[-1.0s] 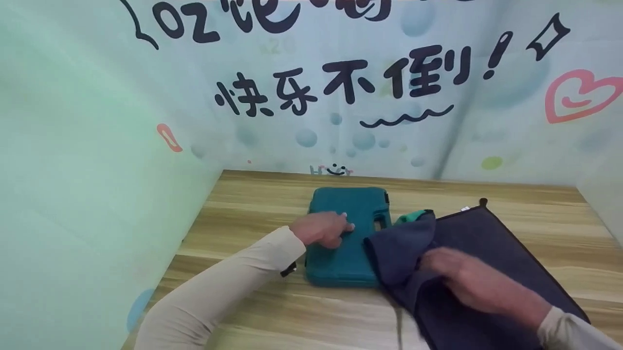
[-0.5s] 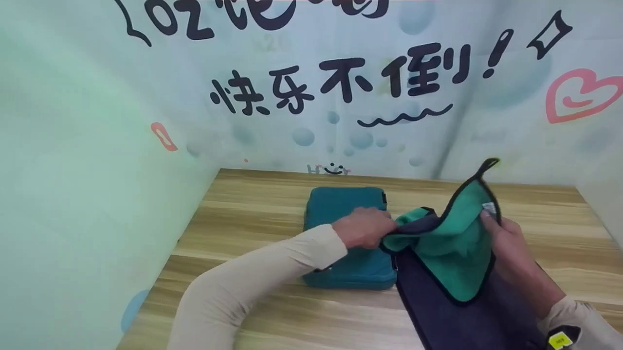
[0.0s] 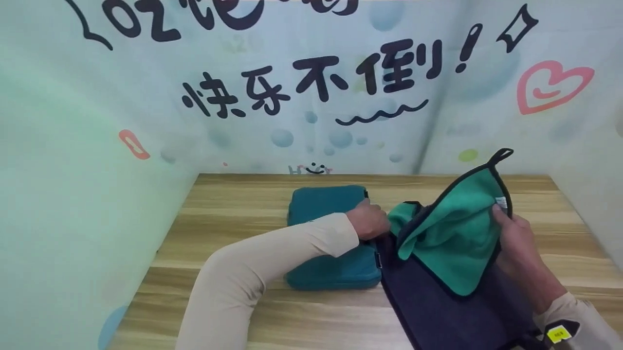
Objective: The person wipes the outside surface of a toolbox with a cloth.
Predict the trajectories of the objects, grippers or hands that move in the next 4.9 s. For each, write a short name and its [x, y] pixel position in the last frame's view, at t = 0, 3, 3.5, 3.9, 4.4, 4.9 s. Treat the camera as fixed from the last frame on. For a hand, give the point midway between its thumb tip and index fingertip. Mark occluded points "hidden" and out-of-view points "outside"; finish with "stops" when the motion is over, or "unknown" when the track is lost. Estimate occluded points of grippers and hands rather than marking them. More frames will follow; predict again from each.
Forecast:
teal plastic toolbox: [332, 237] [342, 248] [335, 254] stops
navy cloth with green underside: [451, 231] hidden [422, 229] [394, 231] [364, 233] [365, 269]
left hand: [370, 224] [307, 239] [302, 250] [302, 250] [304, 245] [310, 247]

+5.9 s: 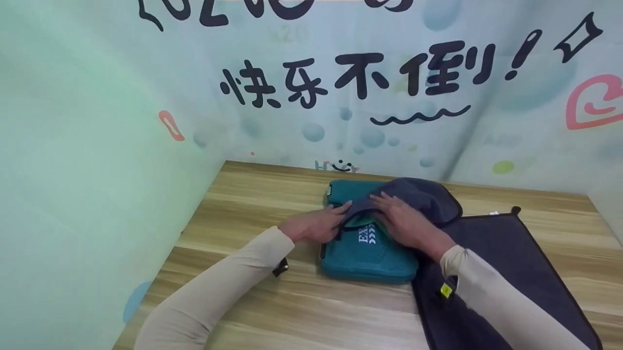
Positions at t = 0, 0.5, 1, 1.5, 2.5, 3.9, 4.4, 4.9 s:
navy cloth with green underside: [404, 206] [375, 237] [384, 251] [372, 256] [413, 256] [408, 190] [400, 184] [373, 179]
left hand: [346, 215] [350, 210] [351, 209] [353, 210] [351, 212] [351, 219] [354, 226] unknown
right hand: [368, 203] [329, 255] [355, 285] [331, 286] [415, 284] [402, 175] [380, 169] [338, 169]

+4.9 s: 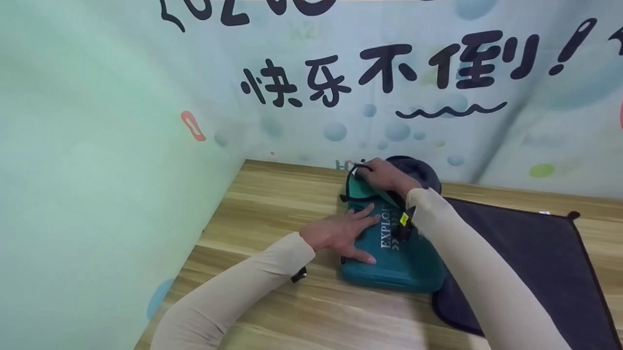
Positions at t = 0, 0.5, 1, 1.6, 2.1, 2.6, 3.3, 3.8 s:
navy cloth with green underside: [397, 181] [425, 185] [411, 182] [372, 184] [367, 185] [377, 185] [401, 207] [443, 221]
right hand: [361, 169] [407, 176] [374, 174] [331, 194] [346, 205] [377, 189] [432, 209] [493, 223]

